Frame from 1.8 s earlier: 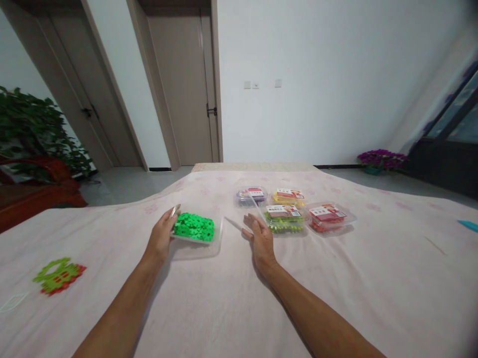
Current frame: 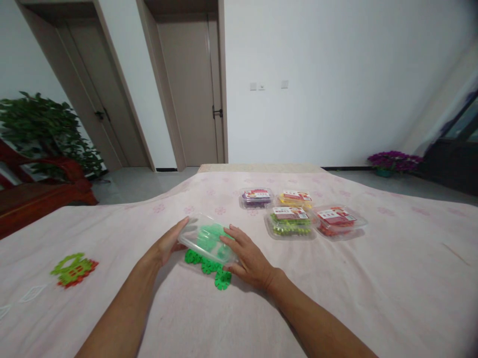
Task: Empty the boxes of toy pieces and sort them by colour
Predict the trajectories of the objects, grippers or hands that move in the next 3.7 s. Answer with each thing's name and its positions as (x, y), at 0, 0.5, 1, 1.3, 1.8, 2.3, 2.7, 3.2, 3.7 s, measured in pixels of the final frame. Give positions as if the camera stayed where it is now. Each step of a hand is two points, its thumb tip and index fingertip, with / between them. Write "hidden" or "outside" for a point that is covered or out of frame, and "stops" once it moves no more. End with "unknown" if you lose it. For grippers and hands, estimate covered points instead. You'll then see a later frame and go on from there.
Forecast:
clear unlabelled plastic box: (205, 246) (204, 250) (206, 246) (206, 247) (212, 244) (225, 237) (227, 240) (188, 236) (147, 233)
clear unlabelled lid: (208, 239) (204, 245) (206, 241) (207, 242) (213, 239) (225, 233) (228, 236) (188, 233) (148, 229)
right hand: (225, 272)/(220, 240) (219, 284)/(216, 242) (224, 269)/(222, 237) (224, 270)/(220, 240) (238, 244)/(232, 235) (252, 225)/(240, 224) (253, 227)/(241, 227) (243, 232)/(239, 224) (253, 228)/(248, 222)

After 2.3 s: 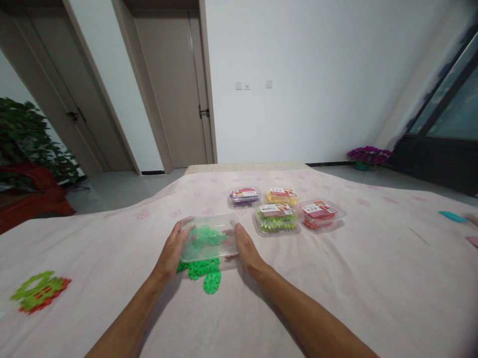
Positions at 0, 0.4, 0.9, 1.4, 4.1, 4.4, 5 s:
clear unlabelled plastic box: (210, 240) (212, 242) (167, 243) (121, 244) stops
clear unlabelled lid: (210, 236) (212, 238) (167, 239) (120, 240) stops
clear box for purple pieces: (244, 200) (244, 200) (244, 200) (244, 200) (216, 238) (223, 239) (225, 240)
clear lid with label: (244, 193) (244, 193) (244, 193) (244, 193) (216, 227) (224, 228) (226, 230)
purple toy pieces: (244, 198) (244, 198) hidden hidden (214, 235) (222, 235) (223, 236)
right hand: (238, 225)/(227, 225) (239, 227)/(228, 228) (230, 233)/(226, 225) (240, 228)/(236, 222) (233, 244)/(230, 236) (226, 256)/(225, 244) (226, 254)/(223, 254)

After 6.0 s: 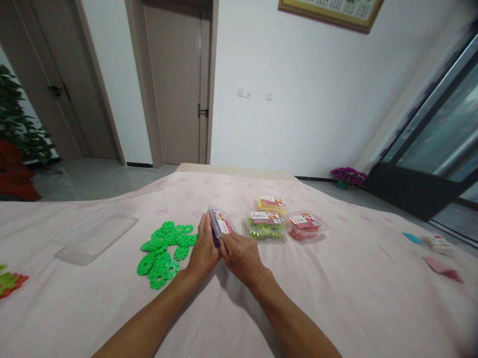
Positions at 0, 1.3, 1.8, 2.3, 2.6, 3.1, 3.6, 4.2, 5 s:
left hand: (221, 239)/(210, 214) (223, 243)/(225, 231) (222, 248)/(221, 239) (218, 243)/(216, 238) (217, 244)/(217, 238) (215, 244)/(218, 239) (213, 241)/(215, 238) (205, 235)/(210, 234) (215, 252)/(215, 251)

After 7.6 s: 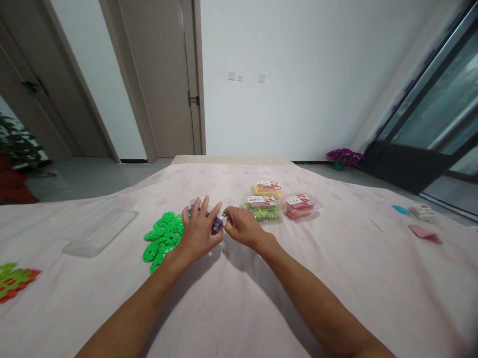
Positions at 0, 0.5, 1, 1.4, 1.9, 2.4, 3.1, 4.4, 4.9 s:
left hand: (218, 229)/(221, 206) (218, 226)/(223, 204) (217, 230)/(221, 205) (215, 232)/(218, 206) (217, 229)/(222, 206) (218, 228)/(223, 210) (219, 226)/(223, 213) (216, 235)/(214, 220) (216, 238)/(210, 225)
right hand: (228, 224)/(225, 221) (231, 220)/(225, 217) (228, 214)/(226, 218) (221, 217)/(222, 216) (225, 214)/(225, 220) (229, 214)/(226, 219) (234, 221)/(228, 220) (231, 223)/(223, 221) (223, 228)/(217, 225)

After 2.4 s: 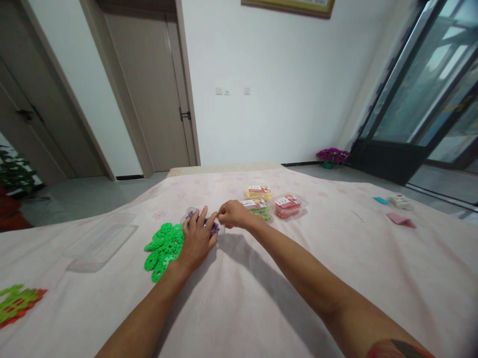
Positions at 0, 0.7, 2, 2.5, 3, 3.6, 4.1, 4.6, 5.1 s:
clear box for purple pieces: (202, 226) (202, 224) (201, 233) (200, 231) (200, 227) (200, 226) (203, 236) (202, 238) (202, 240)
clear lid with label: (200, 217) (201, 215) (200, 221) (199, 221) (199, 219) (199, 219) (208, 218) (217, 211) (213, 214)
purple toy pieces: (202, 224) (203, 222) (201, 230) (201, 231) (200, 226) (200, 225) (201, 231) stops
left hand: (213, 232)/(217, 215) (214, 230)/(216, 217) (211, 238)/(208, 225) (211, 240)/(205, 229) (207, 238)/(207, 231) (206, 239)/(205, 234) (211, 246)/(206, 250) (194, 235)/(191, 228) (176, 226)/(179, 224)
right hand: (221, 218)/(219, 223) (227, 224)/(221, 224) (224, 226)/(217, 225) (217, 231)/(211, 229) (214, 232)/(210, 229) (212, 232)/(208, 231) (223, 221)/(215, 218) (234, 217)/(231, 209) (223, 221)/(222, 219)

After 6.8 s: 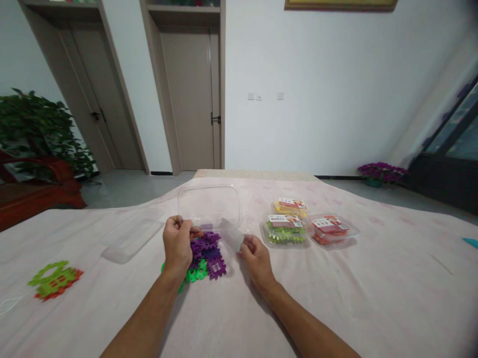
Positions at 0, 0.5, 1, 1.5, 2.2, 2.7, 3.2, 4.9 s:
clear box for purple pieces: (208, 205) (223, 246) (227, 251) (229, 249) (232, 251) (232, 252) (232, 251) (194, 205)
clear lid with label: (233, 236) (257, 205) (227, 238) (229, 239) (232, 241) (232, 241) (232, 241) (194, 199)
left hand: (192, 220)/(181, 220) (208, 237)/(204, 222) (205, 228)/(206, 230) (210, 232)/(210, 239) (215, 233)/(216, 240) (218, 235)/(220, 238) (219, 233)/(218, 239) (200, 220)/(197, 214)
right hand: (240, 245)/(239, 239) (266, 225)/(265, 217) (252, 251)/(239, 246) (250, 237)/(242, 230) (254, 240)/(251, 230) unknown

